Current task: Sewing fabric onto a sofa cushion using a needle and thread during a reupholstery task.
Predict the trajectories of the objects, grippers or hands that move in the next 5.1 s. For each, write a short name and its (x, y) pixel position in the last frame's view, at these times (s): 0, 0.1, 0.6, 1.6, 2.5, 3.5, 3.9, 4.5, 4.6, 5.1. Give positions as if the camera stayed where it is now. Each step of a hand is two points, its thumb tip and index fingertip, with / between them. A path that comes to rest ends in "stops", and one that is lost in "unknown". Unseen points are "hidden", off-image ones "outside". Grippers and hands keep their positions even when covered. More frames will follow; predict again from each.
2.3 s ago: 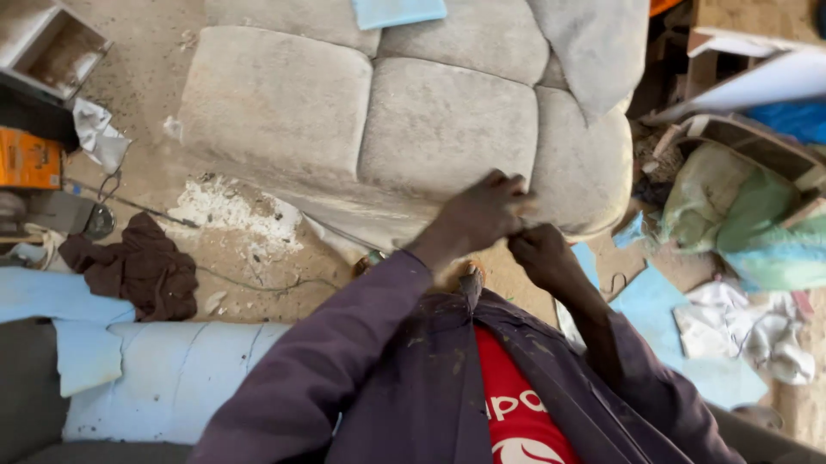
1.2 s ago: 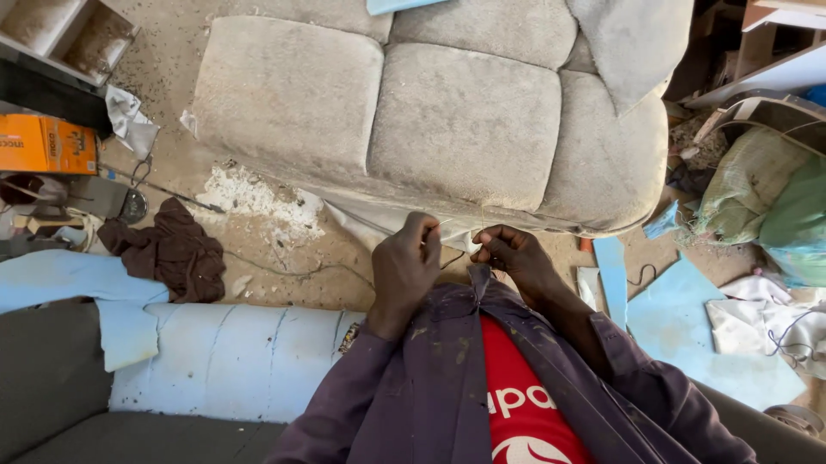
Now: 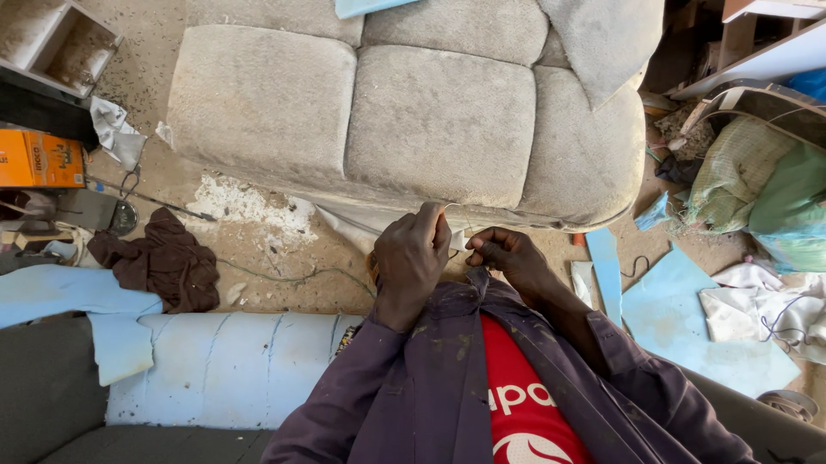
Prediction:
curved needle with thread: (452, 206) (451, 206) (451, 206) (435, 210) (423, 201) (408, 208) (419, 205) (428, 214) (428, 213) (411, 206)
left hand: (440, 215)/(443, 214) (439, 216)/(442, 214) (438, 219)/(441, 219) (429, 213)/(439, 210) (402, 208)/(411, 206) (408, 214)/(414, 212) (409, 213)/(418, 211) (422, 217)/(432, 210) (416, 222)/(429, 214) (404, 207)/(412, 214)
right hand: (472, 241)/(467, 245) (471, 241)/(465, 246) (469, 242)/(463, 244) (444, 242)/(439, 242) (467, 239)/(462, 232) (469, 200)/(488, 147) (469, 202)/(490, 147) (459, 203)/(482, 149) stops

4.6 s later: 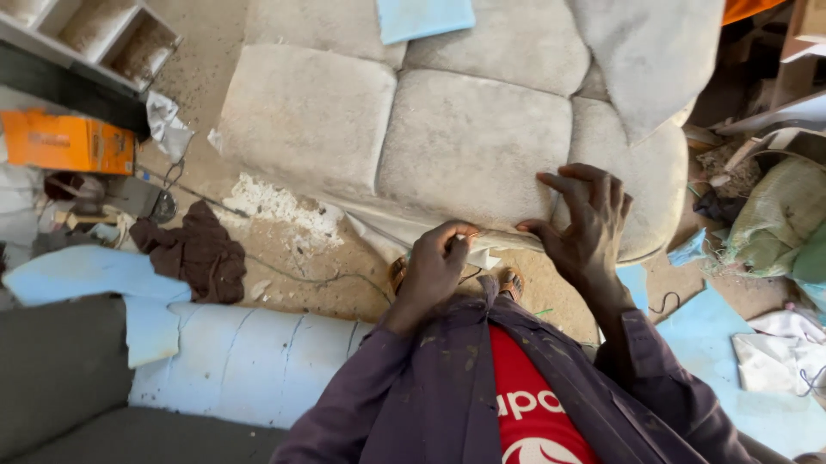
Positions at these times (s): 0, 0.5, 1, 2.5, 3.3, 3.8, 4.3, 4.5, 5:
curved needle with thread: (478, 233) (462, 225) (468, 231) (392, 267) (468, 235) (466, 233) (473, 223) (484, 225) (466, 230)
left hand: (465, 242)/(478, 235) (455, 226)/(462, 234) (463, 244)/(459, 236) (397, 271)/(411, 280) (459, 248)/(460, 245) (460, 247)/(462, 242) (469, 226)/(476, 224) (480, 228)/(490, 225) (465, 241)/(459, 244)
right hand: (515, 227)/(541, 177) (514, 228)/(541, 176) (515, 246)/(517, 239) (483, 269)/(459, 256) (520, 240)/(509, 239) (514, 242)/(505, 239) (491, 263)/(485, 262) (489, 266)/(486, 261) (504, 272)/(505, 248)

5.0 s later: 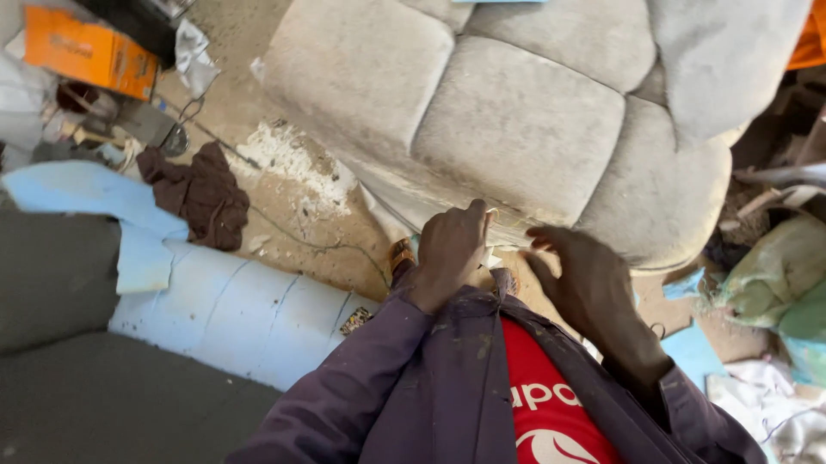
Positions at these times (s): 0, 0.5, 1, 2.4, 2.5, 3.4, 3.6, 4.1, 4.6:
curved needle with thread: (490, 211) (524, 219) (540, 226) (431, 246) (439, 254) (480, 216) (491, 207) (477, 210) (479, 201)
left hand: (488, 221)/(480, 224) (508, 223)/(516, 220) (521, 230)/(528, 225) (436, 261)/(448, 270) (437, 258)/(448, 266) (473, 222)/(473, 219) (473, 216)/(474, 213) (464, 219)/(467, 215) (463, 209)/(464, 203)
right hand: (525, 256)/(530, 233) (559, 236)/(557, 229) (533, 240)/(547, 256) (548, 274)/(535, 286) (540, 275)/(536, 293) (492, 290)/(489, 289) (489, 288)/(485, 291) (494, 279)/(495, 284) (511, 207)/(530, 151)

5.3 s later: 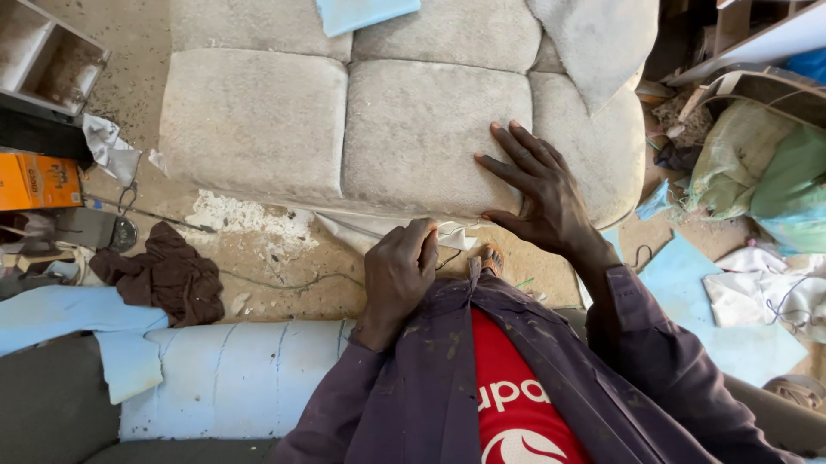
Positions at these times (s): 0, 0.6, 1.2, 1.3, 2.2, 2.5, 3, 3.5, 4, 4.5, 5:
curved needle with thread: (440, 223) (449, 220) (448, 216) (448, 215) (455, 220) (452, 222) (453, 221) (454, 222) (457, 223) (464, 225) (445, 233)
left hand: (435, 233)/(436, 227) (445, 228)/(448, 222) (439, 229)/(444, 221) (436, 229)/(444, 224) (445, 230)/(451, 224) (442, 230)/(451, 225) (442, 231)/(451, 226) (445, 229)/(452, 225) (449, 228)/(454, 224) (451, 229)/(462, 225) (442, 245)/(445, 240)
right hand: (478, 217)/(475, 157) (479, 214)/(475, 156) (477, 214)/(473, 156) (478, 214)/(474, 156) (485, 200)/(482, 162) stops

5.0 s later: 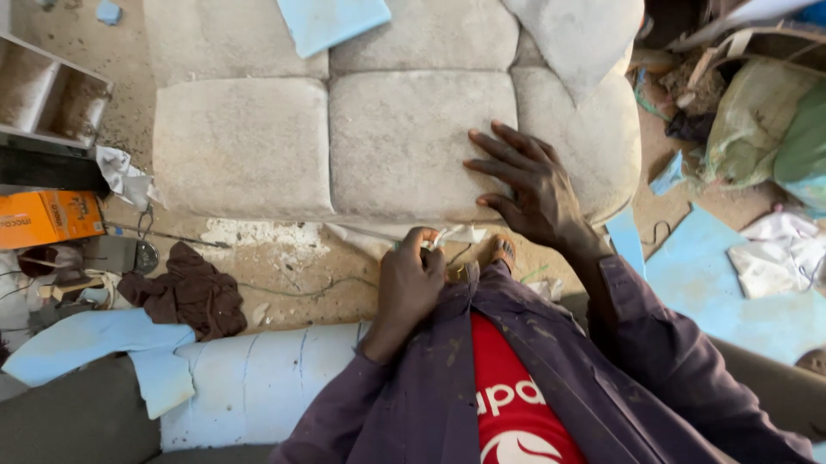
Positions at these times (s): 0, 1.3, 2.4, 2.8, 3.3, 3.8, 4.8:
curved needle with thread: (439, 237) hidden hidden (415, 283) (440, 239) (449, 230) (459, 217)
left hand: (436, 250)/(440, 243) (454, 249)/(431, 225) (502, 256)/(541, 244) (420, 290)/(435, 291) (444, 243)/(448, 236) (444, 244)/(445, 239) (455, 225)/(463, 221)
right hand: (474, 204)/(469, 167) (505, 221)/(513, 226) (546, 261)/(569, 282) (476, 267)/(453, 240) (516, 235)/(501, 236) (522, 227)/(504, 229) (479, 280)/(473, 292)

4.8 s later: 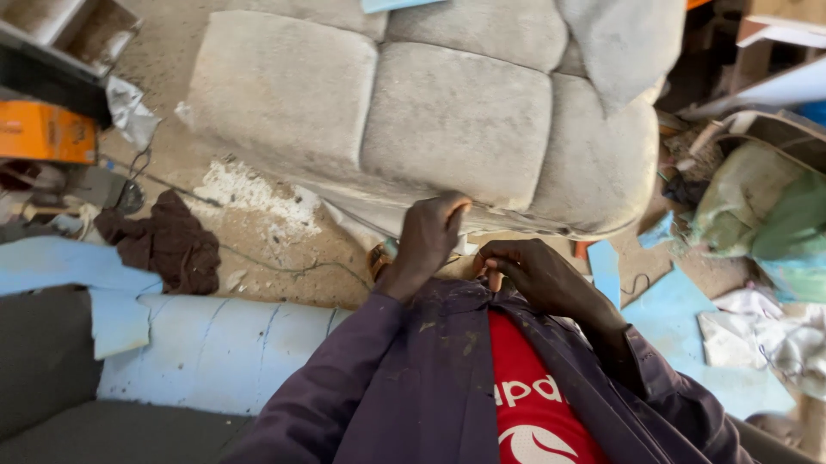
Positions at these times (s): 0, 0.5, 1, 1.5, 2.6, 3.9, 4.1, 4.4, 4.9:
curved needle with thread: (472, 202) (455, 210) (493, 210) (515, 213) (422, 241) (479, 214) stops
left hand: (467, 208)/(475, 208) (452, 228)/(443, 225) (482, 217)/(484, 216) (500, 214)/(499, 217) (414, 242)/(422, 230) (468, 230)/(470, 226) (466, 229)/(469, 225) (470, 227)/(471, 226) (459, 219)/(472, 221)
right hand: (482, 260)/(472, 272) (489, 254)/(489, 239) (501, 219)/(521, 223) (506, 231)/(519, 241) (488, 250)/(477, 252) (486, 256)/(477, 258) (484, 253)/(475, 254) (480, 253)/(470, 255) (481, 256)/(470, 259)

